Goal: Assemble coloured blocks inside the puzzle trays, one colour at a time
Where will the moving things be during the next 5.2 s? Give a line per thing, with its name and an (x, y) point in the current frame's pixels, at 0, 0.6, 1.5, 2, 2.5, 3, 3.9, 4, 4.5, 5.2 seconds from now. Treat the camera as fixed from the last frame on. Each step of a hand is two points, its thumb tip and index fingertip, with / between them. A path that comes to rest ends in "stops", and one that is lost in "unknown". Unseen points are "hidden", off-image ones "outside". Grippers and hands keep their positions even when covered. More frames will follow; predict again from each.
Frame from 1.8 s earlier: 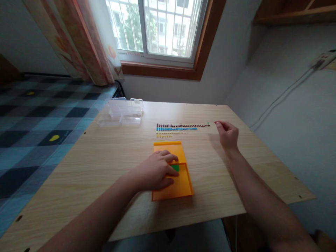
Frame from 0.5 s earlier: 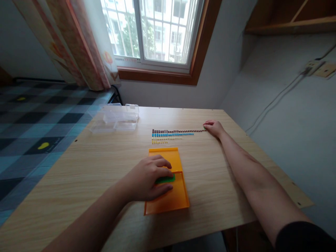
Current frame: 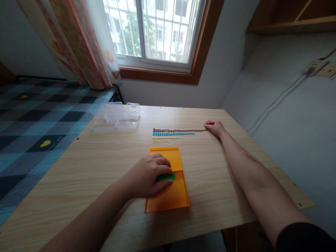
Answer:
tiny green block: (205, 127) (205, 126) hidden hidden hidden (178, 186) (177, 180) (176, 180) (176, 179) hidden
left hand: (172, 181)/(173, 179) (173, 182)/(173, 178) (171, 177)/(171, 175) (168, 171)/(168, 171) (168, 176)/(166, 175) (166, 175)/(167, 176) (166, 174)/(165, 177) (166, 174)/(166, 177) (168, 180)/(170, 184) (173, 185)/(173, 187)
right hand: (204, 126)/(204, 126) (204, 126)/(205, 126) (209, 122)/(208, 122) (202, 142)/(201, 143) (180, 186)/(180, 191) (185, 183)/(181, 189) (183, 181)/(181, 188) (184, 181)/(182, 188) (185, 181)/(183, 188) (184, 180)/(186, 187)

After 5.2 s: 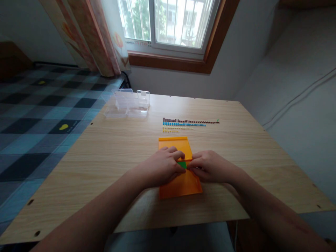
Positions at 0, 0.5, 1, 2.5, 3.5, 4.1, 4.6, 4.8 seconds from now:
left hand: (182, 173)/(182, 175) (180, 165)/(183, 168) (175, 157)/(174, 160) (176, 159)/(175, 164) (175, 151)/(176, 154) (177, 154)/(178, 156) (177, 155)/(178, 155) (176, 157)/(176, 159)
right hand: (193, 169)/(194, 176) (207, 144)/(201, 146) unknown

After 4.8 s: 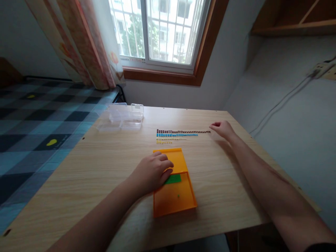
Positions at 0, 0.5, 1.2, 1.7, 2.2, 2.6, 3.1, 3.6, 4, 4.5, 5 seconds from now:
tiny green block: (178, 196) (178, 196) (178, 196) (178, 196) (178, 196) (178, 196) (178, 196) (178, 196) (178, 196) (180, 196) (182, 176)
tiny green block: (210, 127) (202, 144) (184, 185) (181, 176) (182, 176) (182, 176) (182, 176) (182, 176) (182, 176) hidden hidden
left hand: (171, 169)/(171, 171) (173, 173)/(173, 177) stops
right hand: (209, 128)/(210, 130) (188, 188)/(191, 193) (190, 187)/(195, 195) (189, 181)/(188, 185) (190, 181)/(188, 186) (190, 180)/(190, 186) (189, 181)/(189, 187) (189, 180)/(188, 185) (190, 182)/(189, 188) (190, 199)/(190, 204) (190, 180)/(190, 184)

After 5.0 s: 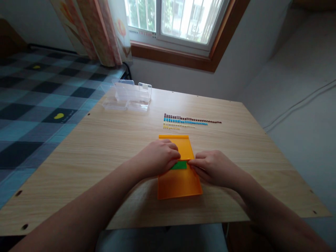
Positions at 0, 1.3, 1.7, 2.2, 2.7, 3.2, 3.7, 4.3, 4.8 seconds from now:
left hand: (176, 161)/(176, 164) (177, 161)/(176, 165) (177, 161)/(176, 165) (164, 140)/(164, 135) (160, 139)/(161, 137) stops
right hand: (194, 167)/(194, 172) (194, 167)/(195, 173) (193, 166)/(196, 173) (197, 151)/(195, 151) (192, 164)/(188, 154) stops

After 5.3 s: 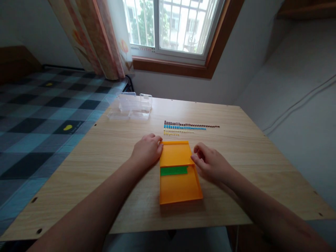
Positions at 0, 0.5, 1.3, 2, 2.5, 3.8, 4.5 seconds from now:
orange hinged puzzle box: (178, 172) (178, 171) (186, 186) (180, 186) (180, 186) (237, 167) (249, 137)
left hand: (161, 144)/(161, 143) (164, 138)/(165, 140) (169, 165)/(177, 157) (161, 201)/(174, 173) (155, 203)/(173, 174) (169, 197)/(175, 173) (169, 199)/(177, 174)
right hand: (193, 158)/(195, 157) (193, 148)/(193, 134) (207, 165)/(198, 160) (199, 204)/(191, 201) (193, 213)/(180, 182) (236, 180)/(236, 161) (254, 146)/(250, 138)

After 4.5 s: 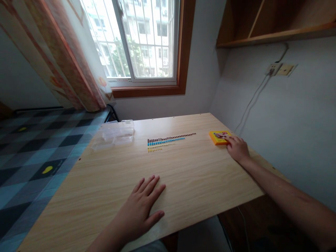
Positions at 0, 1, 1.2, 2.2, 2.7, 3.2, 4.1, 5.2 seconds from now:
orange hinged puzzle box: (222, 137) (213, 127) (212, 125) stops
left hand: (162, 213)/(166, 187) (164, 202)/(166, 179) (170, 193)/(170, 173) unknown

